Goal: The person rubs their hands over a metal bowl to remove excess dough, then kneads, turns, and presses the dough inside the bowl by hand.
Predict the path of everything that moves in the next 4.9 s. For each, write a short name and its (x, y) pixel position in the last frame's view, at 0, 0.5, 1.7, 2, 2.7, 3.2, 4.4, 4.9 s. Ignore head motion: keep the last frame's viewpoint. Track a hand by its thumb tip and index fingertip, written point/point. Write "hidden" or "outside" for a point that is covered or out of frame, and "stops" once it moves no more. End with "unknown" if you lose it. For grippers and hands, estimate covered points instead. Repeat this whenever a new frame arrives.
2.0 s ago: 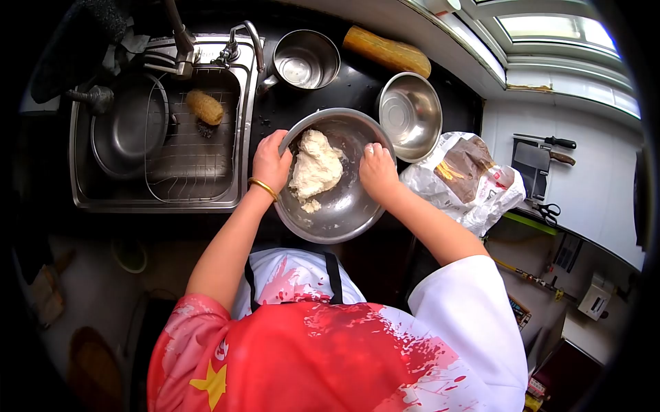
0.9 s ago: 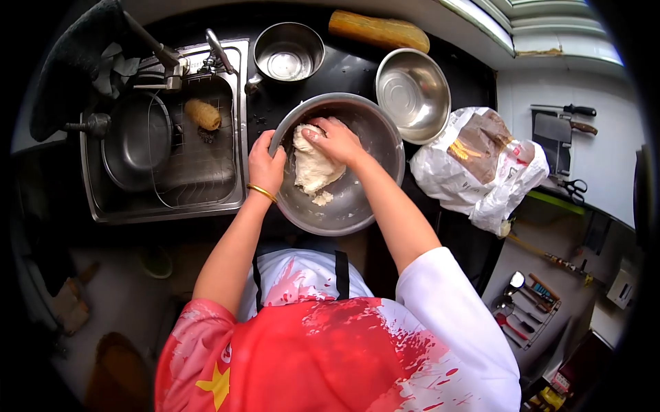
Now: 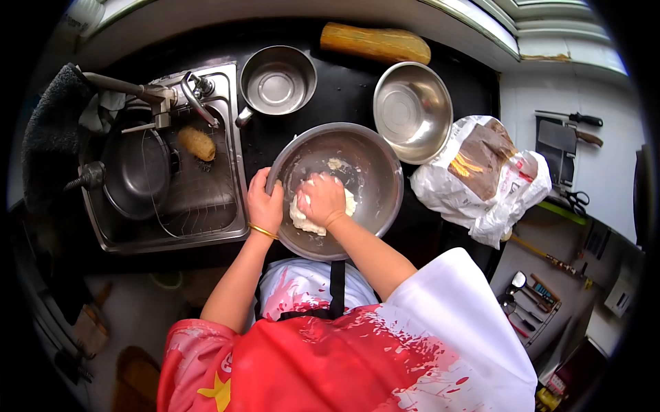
lump of white dough: (322, 207) (314, 202) (321, 194) (317, 209) (311, 210) (312, 190) (321, 197) (323, 186)
left hand: (277, 182)/(273, 170) (276, 183)/(272, 170) (279, 183)/(275, 171) (282, 196)/(268, 187) (283, 181)/(275, 173) stops
right hand: (299, 197)/(302, 193) (303, 174)/(309, 164) (285, 172)/(294, 174) (328, 183)/(331, 166) (294, 192)/(305, 177) (309, 150)/(312, 159) (289, 170)/(297, 174) (332, 167)/(341, 148)

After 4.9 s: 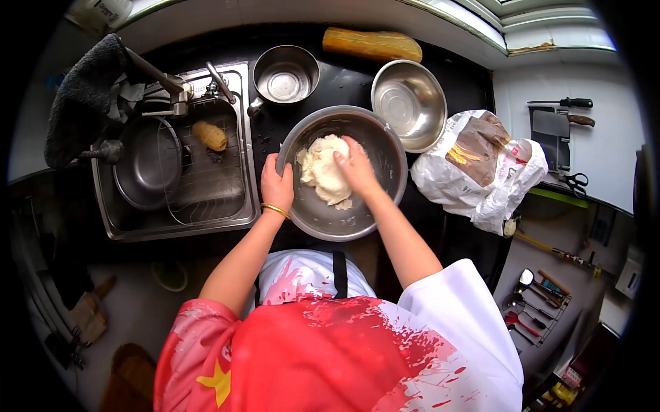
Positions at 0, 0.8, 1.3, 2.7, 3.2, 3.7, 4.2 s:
lump of white dough: (327, 169) (320, 170) (345, 189) (341, 194) (333, 205) (331, 190) (343, 208)
left hand: (289, 164)/(282, 159) (288, 168)/(279, 160) (291, 176)/(284, 156) stops
right hand: (335, 154)/(343, 137) (325, 144)/(329, 141) (356, 170)/(365, 174) (356, 163)/(360, 164) (329, 191)/(338, 180) (316, 159)/(322, 163) (324, 206)/(330, 195)

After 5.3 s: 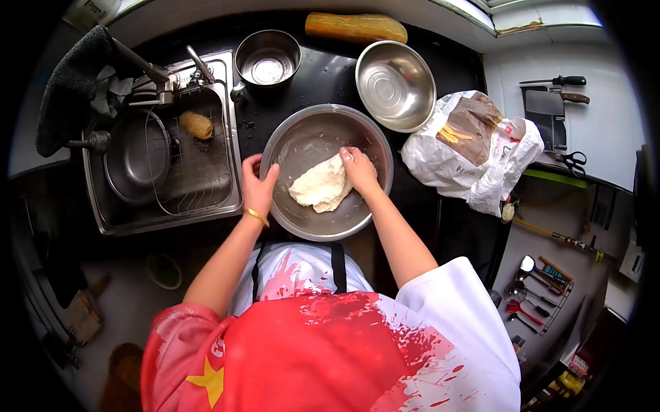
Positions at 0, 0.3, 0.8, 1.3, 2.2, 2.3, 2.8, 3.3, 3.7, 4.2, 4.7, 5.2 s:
large metal mixing bowl: (327, 172) (332, 166) (331, 161) (330, 160) (333, 157) (332, 157) (332, 163) (331, 162) (331, 159) (330, 152) (329, 152) (329, 159)
lump of white dough: (322, 183) (323, 183) (317, 176) (315, 166) (320, 167) (320, 167) (323, 173) (307, 179) (308, 159) (315, 168) (308, 160) (306, 164)
left hand: (276, 168)/(262, 159) (281, 162)/(274, 154) (279, 161)/(272, 154) (279, 163)/(272, 154) (279, 162)/(272, 153) (279, 163)/(272, 154) (281, 152)/(270, 140) (279, 157)/(272, 149) stops
right hand: (342, 152)/(347, 152) (324, 149)/(330, 154) (299, 167)/(304, 163) (306, 132)/(310, 139) (292, 143)/(302, 152) (291, 139)/(302, 149) (348, 140)/(342, 151) (289, 173)/(292, 159) (299, 129)/(303, 131) (302, 152)/(313, 151) (288, 148)/(293, 146) (289, 138)/(295, 150)

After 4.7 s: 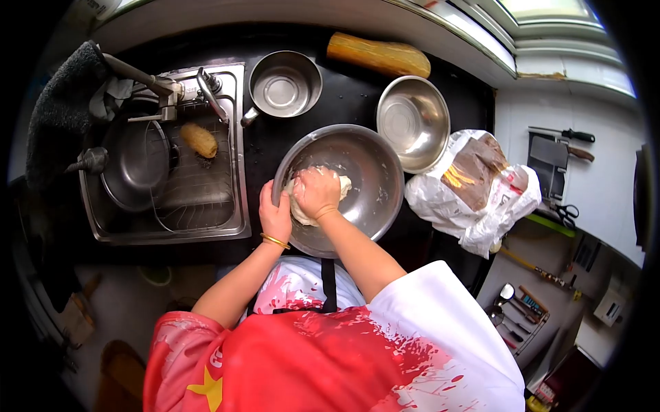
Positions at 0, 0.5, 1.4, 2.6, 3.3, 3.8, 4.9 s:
large metal mixing bowl: (338, 191) (337, 197) (340, 197) (337, 205) (336, 199) (334, 194) (332, 195)
lump of white dough: (316, 196) (314, 200) (320, 201) (311, 222) (318, 216) (356, 208) (356, 208)
right hand: (297, 182)/(301, 179) (299, 173)/(304, 183) (289, 182)/(294, 188) (301, 220)/(307, 201) (316, 190)/(322, 188) (309, 199)/(299, 182) (301, 222)/(286, 209)

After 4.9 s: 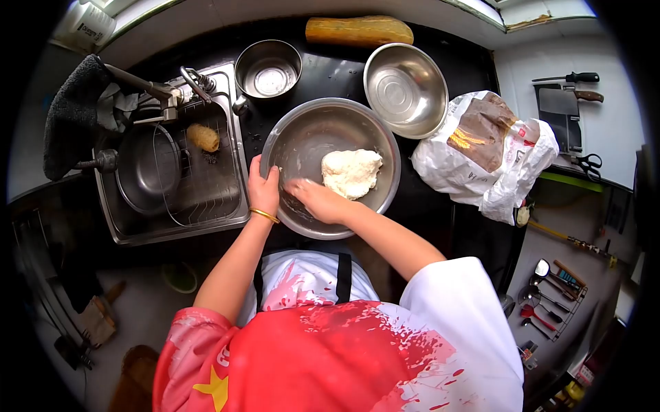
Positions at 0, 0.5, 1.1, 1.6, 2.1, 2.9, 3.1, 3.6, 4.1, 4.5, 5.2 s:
left hand: (275, 168)/(267, 157) (275, 166)/(269, 156) (276, 164)/(269, 154) (275, 164)/(269, 155) (273, 164)/(267, 153) (273, 163)/(267, 153) (273, 162)/(267, 152) (272, 157)/(269, 148) (264, 153)/(265, 146) stops
right hand: (304, 201)/(288, 189) (305, 201)/(290, 185) (295, 195)/(288, 181) (313, 215)/(297, 206) (303, 205)/(285, 193) (313, 224)/(295, 215) (300, 209)/(282, 197) (299, 210)/(282, 197) (288, 173)/(282, 148) (289, 193)/(276, 171) (287, 182)/(280, 155)

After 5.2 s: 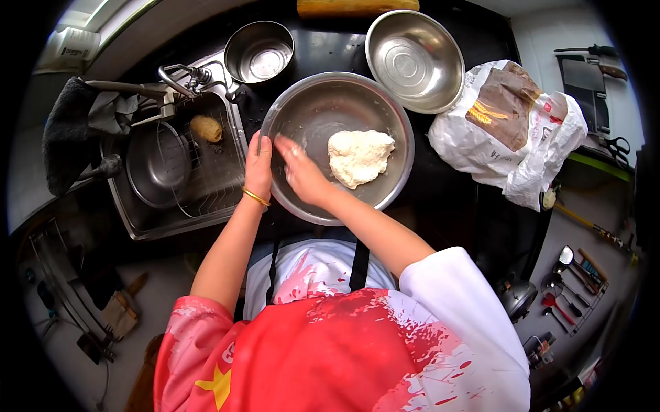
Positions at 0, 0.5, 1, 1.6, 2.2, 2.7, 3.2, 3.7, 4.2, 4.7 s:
large metal mixing bowl: (336, 148) (337, 149) (336, 150) (338, 152) (339, 152) (339, 155) (338, 159) (330, 154) (326, 166) (323, 156)
lump of white dough: (360, 158) (360, 158) (360, 158) (360, 158) (360, 158) (360, 158) (351, 161) (316, 144) (327, 194) (361, 166)
left hand: (264, 137)/(267, 129) (266, 136)/(268, 127) (266, 136)/(265, 127) (270, 142)/(273, 133) (268, 139)/(272, 131) (275, 154)/(273, 147) (279, 136)/(274, 129) (270, 150)/(264, 150) (272, 140)/(267, 136) (264, 141)/(258, 137)
right hand: (291, 168)/(280, 141) (302, 188)/(283, 169) (303, 147)/(293, 127) (308, 176)/(303, 162) (307, 189)/(296, 183) (345, 173)/(335, 152) (343, 152)/(360, 137) (317, 128)/(329, 121) (314, 213)/(312, 211) (353, 179)/(372, 171)

